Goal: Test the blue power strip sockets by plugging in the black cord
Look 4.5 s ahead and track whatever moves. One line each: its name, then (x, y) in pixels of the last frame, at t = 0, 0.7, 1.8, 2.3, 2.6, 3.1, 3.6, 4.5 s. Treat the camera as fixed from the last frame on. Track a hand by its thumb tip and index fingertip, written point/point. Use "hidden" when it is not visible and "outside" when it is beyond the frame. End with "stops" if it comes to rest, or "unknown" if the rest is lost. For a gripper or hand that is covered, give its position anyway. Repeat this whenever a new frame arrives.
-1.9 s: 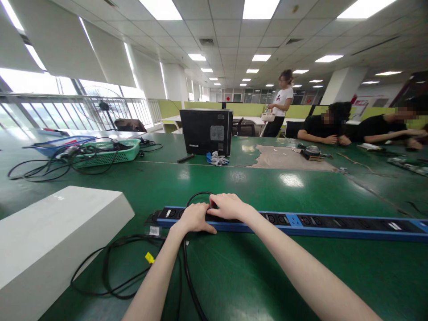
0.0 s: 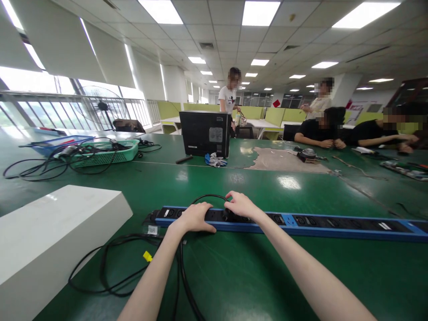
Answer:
black power cord with plug: (181, 251) (187, 250) (198, 215) (202, 200) (200, 202) (197, 204) (198, 205) (204, 204)

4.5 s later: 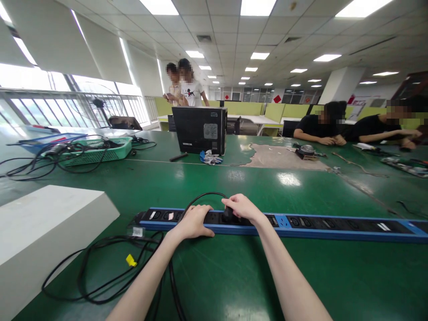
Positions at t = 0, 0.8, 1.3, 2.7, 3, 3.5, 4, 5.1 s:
black power cord with plug: (189, 205) (229, 187) (232, 207) (306, 283) (309, 301) (304, 315) outside outside
left hand: (214, 236)/(215, 210) (234, 204)/(241, 198) (233, 208)/(235, 199) outside (253, 232)/(250, 222) (243, 230)/(240, 212) (241, 231)/(236, 213) (244, 229)/(245, 209)
right hand: (223, 199)/(228, 210) (296, 199)/(293, 202) (304, 181)/(293, 189) (284, 204)/(286, 203) (265, 212)/(259, 208) (250, 215)/(251, 212) (247, 217)/(251, 227) (246, 216)/(255, 224)

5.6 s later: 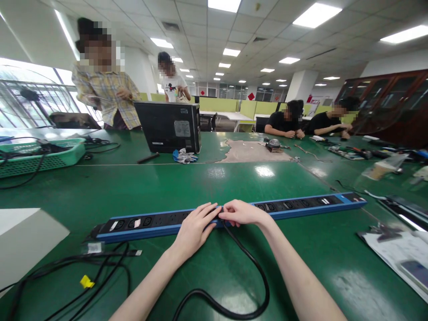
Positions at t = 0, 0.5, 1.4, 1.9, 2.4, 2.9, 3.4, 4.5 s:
black power cord with plug: (267, 296) (267, 298) (269, 293) (270, 296) (272, 299) (272, 296) (276, 286) (287, 283)
left hand: (214, 223)/(222, 208) (215, 223)/(224, 208) (223, 225)/(221, 208) (222, 220)/(223, 207) (222, 221)/(224, 206) (223, 223)/(222, 207) (228, 224)/(221, 208) (227, 223)/(220, 208)
right hand: (220, 217)/(229, 222) (219, 214)/(228, 221) (225, 213)/(224, 208) (223, 213)/(227, 215) (226, 216)/(226, 217) (222, 211)/(224, 209) (230, 200)/(229, 196) (258, 207)/(260, 203)

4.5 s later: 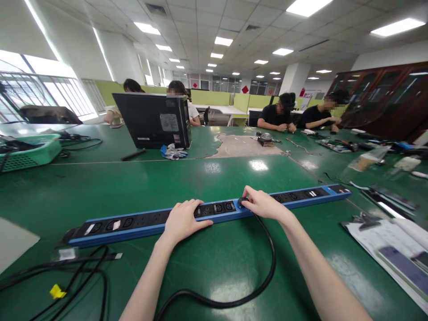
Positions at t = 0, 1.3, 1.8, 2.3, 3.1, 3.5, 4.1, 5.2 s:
black power cord with plug: (269, 279) (272, 286) (270, 288) (271, 284) (269, 284) (271, 284) (273, 285) (295, 283)
left hand: (211, 221)/(204, 206) (212, 221)/(206, 206) (212, 222)/(205, 206) (211, 221)/(205, 205) (213, 221)/(206, 204) (212, 221)/(205, 204) (218, 221)/(212, 201) (247, 213)/(241, 200)
right hand: (244, 203)/(245, 199) (240, 205)/(243, 202) (239, 204)/(249, 210) (242, 205)/(242, 204) (241, 204)/(241, 202) (241, 204)/(239, 202) (244, 211)/(242, 200) (243, 201)/(246, 199)

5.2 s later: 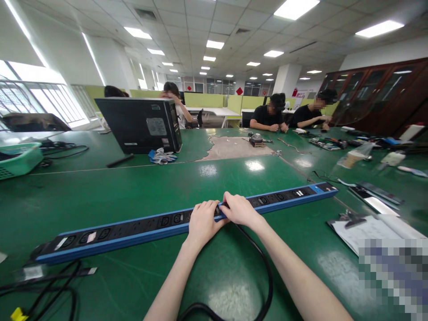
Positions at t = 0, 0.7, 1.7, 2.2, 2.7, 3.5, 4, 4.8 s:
black power cord with plug: (270, 290) (282, 264) (292, 262) stops
left hand: (227, 217)/(222, 204) (229, 219)/(222, 204) (258, 212)/(249, 197) (256, 212)/(248, 198) (255, 212)/(248, 198) (254, 212)/(260, 198) (255, 210)/(260, 201) (255, 212)/(249, 196)
right hand: (222, 206)/(226, 203) (270, 188)/(269, 187) (262, 198)/(264, 195) (259, 197)/(263, 195) (256, 200)/(260, 197) (256, 198)/(262, 201) (255, 198)/(262, 201) (261, 202)/(262, 197)

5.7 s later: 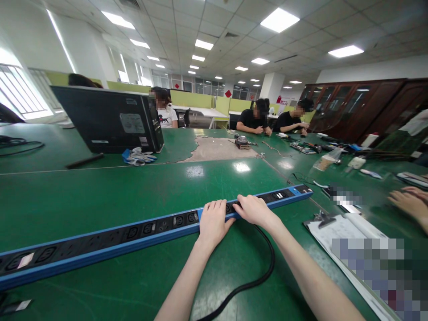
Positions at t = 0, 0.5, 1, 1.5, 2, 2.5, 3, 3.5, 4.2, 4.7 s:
black power cord with plug: (270, 272) (268, 271) (269, 273) (272, 266) (270, 269) (270, 269) (270, 265) (278, 257) (270, 260) (289, 260)
left hand: (235, 218)/(229, 203) (234, 218)/(229, 203) (234, 218)/(229, 203) (236, 218)/(229, 203) (235, 219)/(228, 203) (234, 219)/(227, 203) (234, 219)/(227, 203) (236, 218)/(230, 202) (255, 226)/(256, 197) (253, 207)/(254, 203)
right hand: (235, 205)/(242, 205) (234, 205)/(241, 205) (235, 205)/(240, 206) (236, 203)/(244, 208) (237, 204)/(244, 207) (236, 205)/(243, 208) (239, 195)/(245, 202) (267, 188)/(274, 196) (256, 186)/(250, 184) (243, 197)/(240, 203)

